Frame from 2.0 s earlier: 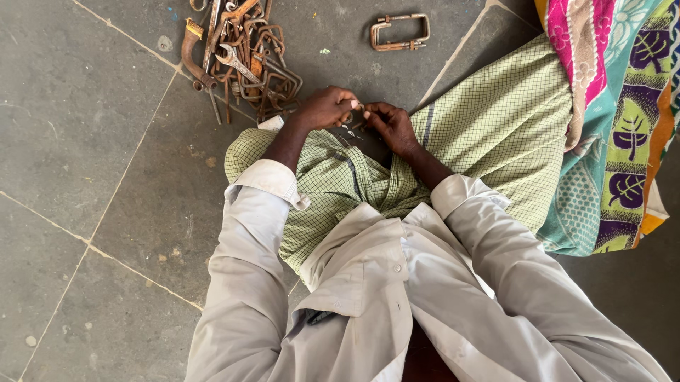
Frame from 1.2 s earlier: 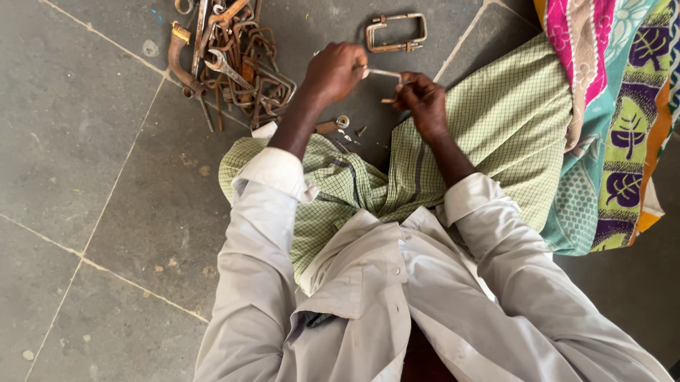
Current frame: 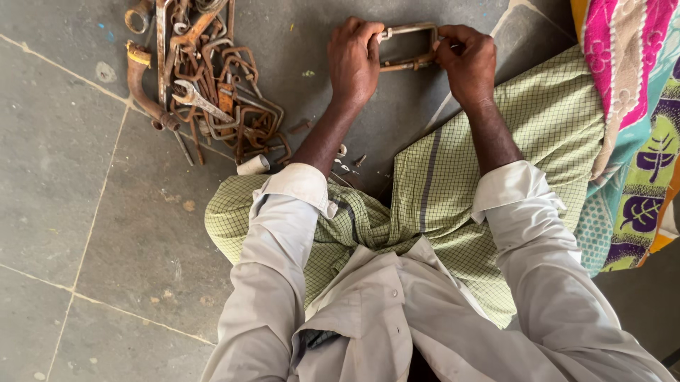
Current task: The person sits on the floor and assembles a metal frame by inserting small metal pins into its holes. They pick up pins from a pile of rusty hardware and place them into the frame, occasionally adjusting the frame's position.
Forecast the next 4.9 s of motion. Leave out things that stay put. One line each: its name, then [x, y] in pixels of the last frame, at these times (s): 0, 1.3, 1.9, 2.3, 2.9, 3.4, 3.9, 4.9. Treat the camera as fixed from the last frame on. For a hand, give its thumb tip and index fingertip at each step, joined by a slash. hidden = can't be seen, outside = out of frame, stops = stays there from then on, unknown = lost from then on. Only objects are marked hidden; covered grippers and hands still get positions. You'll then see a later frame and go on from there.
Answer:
short rusty bolt: [301, 126] [301, 126] [301, 126] hidden hidden hidden hidden [393, 54]
left hand: [376, 36]/[380, 27] [310, 36]/[298, 42] [291, 132]/[281, 123] [290, 121]/[293, 107] [300, 152]/[295, 138] [286, 144]/[285, 129] [319, 131]/[311, 109] [375, 70]/[370, 65]
right hand: [442, 39]/[443, 29] [393, 135]/[387, 137] [367, 158]/[365, 149] [337, 184]/[322, 170] [341, 177]/[330, 151] [307, 158]/[303, 142] [426, 101]/[441, 79] [419, 63]/[435, 29]

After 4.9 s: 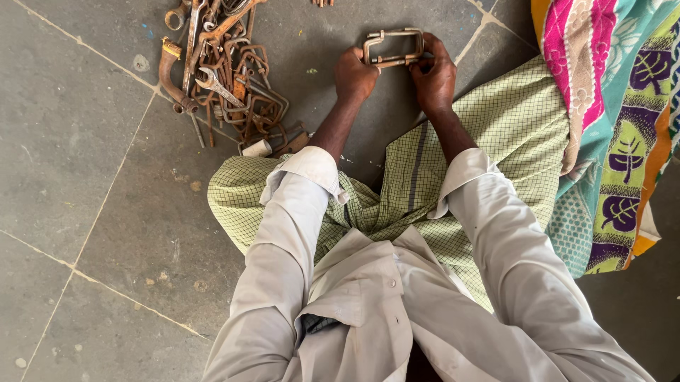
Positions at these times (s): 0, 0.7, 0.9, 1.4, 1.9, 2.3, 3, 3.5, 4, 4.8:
long steel hook bolt: hidden hidden hidden hidden hidden [267, 84] [366, 109] [389, 107] [372, 117] [378, 111]
left hand: [375, 70]/[371, 66] [368, 64]/[361, 44] [360, 75]/[355, 53] [270, 133]/[265, 125] [285, 117]/[284, 119] [253, 93]/[254, 95] [363, 109]/[366, 100] [372, 104]/[374, 102] [360, 109]/[359, 106] [369, 107]/[365, 109]
right hand: [413, 63]/[425, 32] [422, 67]/[435, 33] [427, 89]/[437, 64] [352, 180]/[350, 170] [350, 184]/[348, 174] [350, 184]/[348, 174] [378, 147]/[391, 118] [381, 138]/[380, 126] [382, 135]/[383, 127] [398, 124]/[401, 114]

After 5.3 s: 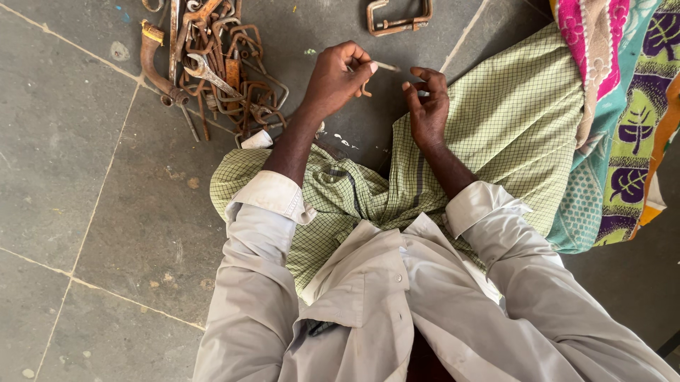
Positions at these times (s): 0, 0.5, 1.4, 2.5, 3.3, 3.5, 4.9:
long steel hook bolt: [372, 66] [388, 81] [393, 80] outside outside outside outside
left hand: [375, 64]/[369, 67] [392, 88]/[383, 83] [377, 85]/[375, 82] outside outside outside outside
right hand: [407, 86]/[412, 71] [391, 98]/[396, 72] [417, 81]/[408, 71] outside outside outside outside

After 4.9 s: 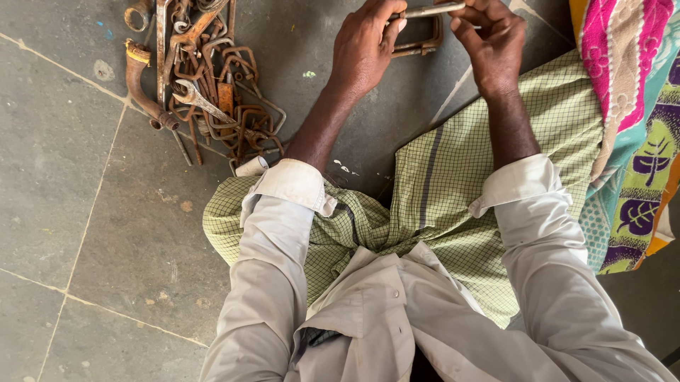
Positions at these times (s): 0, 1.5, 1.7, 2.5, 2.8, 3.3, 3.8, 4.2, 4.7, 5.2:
rusty brown hook bolt: hidden hidden hidden hidden hidden [289, 111] [333, 112] [384, 88] [398, 62] [397, 59]
left hand: [404, 22]/[401, 10] [355, 11]/[344, 7] [337, 27]/[318, 35] [297, 129]/[295, 118] [254, 121]/[242, 99] [281, 110]/[276, 110] [327, 104]/[323, 106] [374, 78]/[369, 63] [377, 50]/[378, 43] [375, 52]/[374, 48]
right hand: [458, 20]/[463, 5] [473, 42]/[462, 40] [410, 118]/[404, 120] [351, 180]/[349, 169] [354, 176]/[351, 167] [358, 157]/[359, 147] [357, 156]/[354, 140] [416, 102]/[415, 97] [435, 63]/[438, 54] [433, 57]/[438, 48]

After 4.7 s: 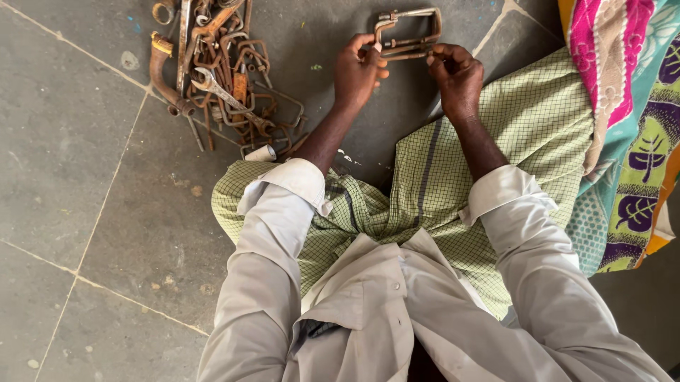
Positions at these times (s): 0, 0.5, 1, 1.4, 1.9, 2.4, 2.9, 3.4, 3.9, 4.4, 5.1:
left hand: [378, 45]/[380, 40] [377, 47]/[376, 45] [375, 43]/[370, 34] [380, 49]/[370, 32] [388, 49]/[369, 31] [354, 22]/[350, 23] [329, 143]/[326, 117] [312, 124]/[312, 118] [307, 107]/[311, 95] [278, 94]/[278, 84] [287, 92]/[293, 80]
right hand: [432, 56]/[434, 49] [430, 52]/[434, 44] [428, 54]/[431, 47] [430, 52]/[432, 47] [431, 54]/[436, 45] [419, 65]/[421, 59] [383, 106]/[386, 99] [388, 115]/[390, 87] [384, 112]/[390, 79] [376, 118]/[377, 96] [375, 117]/[376, 97]

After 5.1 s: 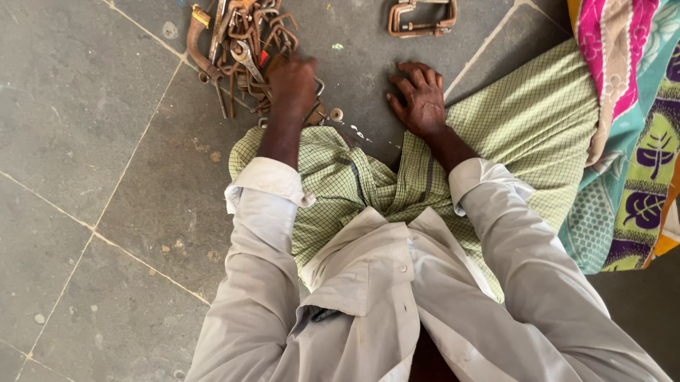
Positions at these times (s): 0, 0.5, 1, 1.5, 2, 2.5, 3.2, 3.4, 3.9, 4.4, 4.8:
thin gray J-shaped bolt: hidden hidden [295, 42] [328, 55] [346, 44] stops
silver open-ended wrench: [250, 65] [250, 65] [250, 65] [250, 65] [250, 65] [250, 65] [239, 70] [243, 73] [253, 81] [270, 93] [270, 93]
left hand: [307, 72]/[314, 61] [317, 80]/[313, 73] [300, 82]/[303, 79] [331, 56]/[326, 53] [334, 58]/[330, 52] [319, 53]/[325, 20] [281, 63]/[273, 45] [275, 49]/[248, 18] [278, 75]/[250, 40] [298, 58]/[295, 35] [347, 134]/[344, 115]
right hand: [390, 98]/[393, 78] [390, 99]/[393, 79] [393, 99]/[396, 81] [392, 97]/[395, 79] [392, 98]/[395, 80] [392, 97]/[396, 79] [392, 96]/[394, 80] [393, 96]/[395, 79] [393, 95]/[396, 79] [396, 93]/[398, 77] [387, 161]/[383, 142]

